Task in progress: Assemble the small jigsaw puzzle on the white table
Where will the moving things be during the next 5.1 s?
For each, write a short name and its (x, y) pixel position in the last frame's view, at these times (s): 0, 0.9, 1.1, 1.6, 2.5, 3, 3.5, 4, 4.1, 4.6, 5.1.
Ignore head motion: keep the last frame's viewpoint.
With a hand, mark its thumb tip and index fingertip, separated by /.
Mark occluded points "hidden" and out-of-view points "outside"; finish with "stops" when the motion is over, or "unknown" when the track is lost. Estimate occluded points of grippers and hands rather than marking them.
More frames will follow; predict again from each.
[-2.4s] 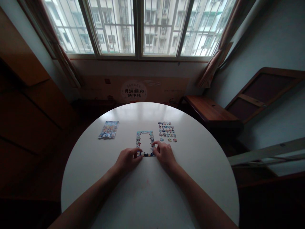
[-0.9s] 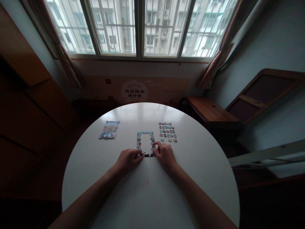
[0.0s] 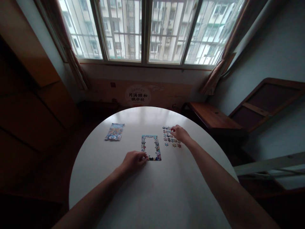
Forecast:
bright blue jigsaw piece: hidden (171, 131) (171, 131) (171, 131) (169, 130) (162, 139) (157, 143) (156, 146) (155, 148) (151, 151) (150, 153)
left hand: (147, 159)/(147, 158) (147, 159)/(147, 160) (147, 159)/(147, 159) (147, 159)/(147, 159) (147, 159)/(147, 159) (147, 159)/(147, 160) (147, 159)/(148, 160) (146, 157)/(148, 151) (146, 157)/(149, 149) (147, 157)/(149, 154) (147, 157)/(149, 153)
right hand: (171, 132)/(171, 131) (171, 133)/(171, 132) (171, 133)/(171, 132) (171, 133)/(170, 131) (170, 131)/(168, 129) (162, 141)/(162, 139) (159, 146)/(158, 144) (156, 149)/(156, 146) (155, 150)/(156, 148) (153, 151)/(152, 151) (152, 153)/(152, 152)

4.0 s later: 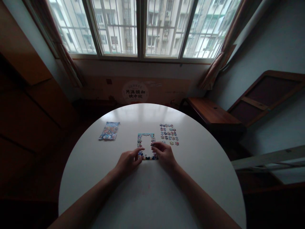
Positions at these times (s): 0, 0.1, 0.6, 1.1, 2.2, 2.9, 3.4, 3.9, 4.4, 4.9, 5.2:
bright blue jigsaw piece: (152, 146) (151, 148) (147, 150) (146, 153) (145, 153) (145, 152) (146, 152) (146, 152) stops
right hand: (152, 148)/(152, 145) (151, 149)/(152, 147) (149, 151)/(147, 150) (147, 153)/(148, 152) (147, 153)/(147, 154) (148, 153)/(147, 153) (148, 152)/(147, 153) (148, 152)/(147, 152) (148, 151)/(148, 152) (151, 150)/(150, 151) (151, 151)/(150, 152)

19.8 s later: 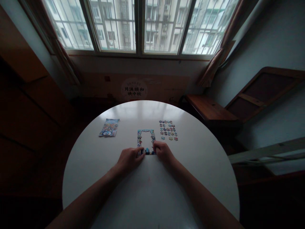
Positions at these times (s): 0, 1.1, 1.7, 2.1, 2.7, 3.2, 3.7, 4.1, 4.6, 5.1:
dark multicolored jigsaw piece: (163, 122) (163, 122) (163, 120) (163, 120) (154, 128) (150, 142) (148, 146) stops
right hand: (157, 149)/(155, 152) (164, 122)/(164, 120) (163, 122)/(164, 121) (163, 121)/(164, 120) (156, 126)/(157, 126) (152, 144)/(153, 141) (151, 146)/(151, 145) stops

